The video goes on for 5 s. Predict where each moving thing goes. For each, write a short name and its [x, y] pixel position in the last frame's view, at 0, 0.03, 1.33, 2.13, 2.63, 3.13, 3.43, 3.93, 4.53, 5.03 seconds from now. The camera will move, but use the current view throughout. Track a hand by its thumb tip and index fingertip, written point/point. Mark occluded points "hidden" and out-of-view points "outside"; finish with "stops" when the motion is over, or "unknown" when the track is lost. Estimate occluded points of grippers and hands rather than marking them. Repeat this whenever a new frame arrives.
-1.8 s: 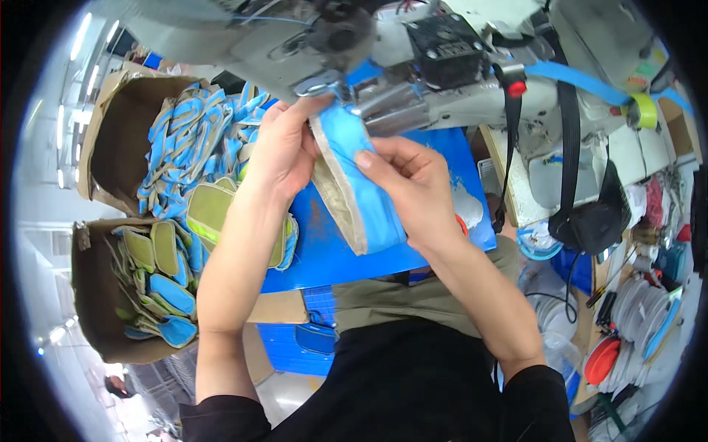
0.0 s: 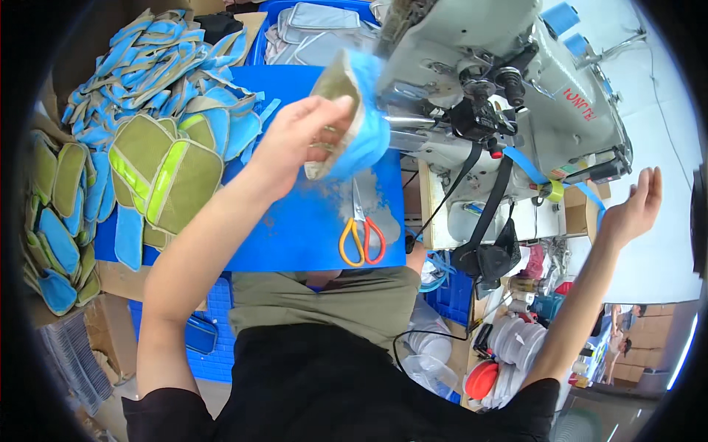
blue and olive zippered pouch: [352, 116] [353, 116] [333, 126] [310, 175] [293, 211] [319, 278] [330, 312] [333, 333] [331, 305] [327, 307]
scissors with red and yellow handles: [360, 221] [360, 221] [357, 224] [362, 218] [363, 238] [362, 228] stops
left hand: [343, 100]/[347, 113] [352, 107]/[353, 120] [334, 154]/[339, 150] [297, 171]/[316, 164] [218, 202]/[249, 191] [274, 259]/[264, 237] [288, 275]/[294, 260] [281, 303]/[312, 298] [331, 313]/[330, 300] [329, 291]/[338, 288]
right hand: [636, 168]/[644, 164] [649, 164]/[658, 163] [359, 256]/[373, 225] [337, 236]/[359, 205] [366, 254]/[381, 237] [375, 292]/[370, 270] [363, 296]/[372, 290] [380, 293]/[375, 298] [352, 279]/[364, 285] [353, 261]/[353, 268]

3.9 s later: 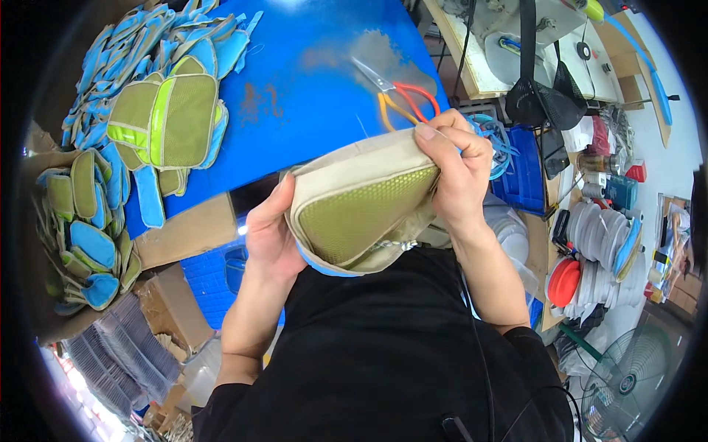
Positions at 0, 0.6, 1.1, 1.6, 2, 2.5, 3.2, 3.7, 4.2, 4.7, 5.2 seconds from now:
blue and olive zippered pouch: [363, 204] [358, 170] [352, 174] [359, 144] [363, 148] [361, 127] [381, 171] [376, 159] [373, 167] [373, 162] [365, 160]
left hand: [282, 176]/[324, 160] [357, 178]/[357, 166] [346, 147]/[365, 149] [313, 126]/[316, 151] [337, 112]/[340, 132] [360, 120]/[346, 110] [349, 150]/[379, 147] [339, 146]/[363, 145] [338, 159]/[363, 156] [362, 194]/[375, 171] [318, 144]/[352, 135]
right hand: [417, 133]/[414, 145] [377, 128]/[397, 135] [372, 106]/[379, 121] [416, 86]/[419, 117] [413, 104]/[416, 128] [369, 99]/[376, 111] [421, 85]/[401, 100] [434, 89]/[421, 113] [427, 86]/[426, 119] [420, 81]/[425, 116] [421, 83]/[398, 89]

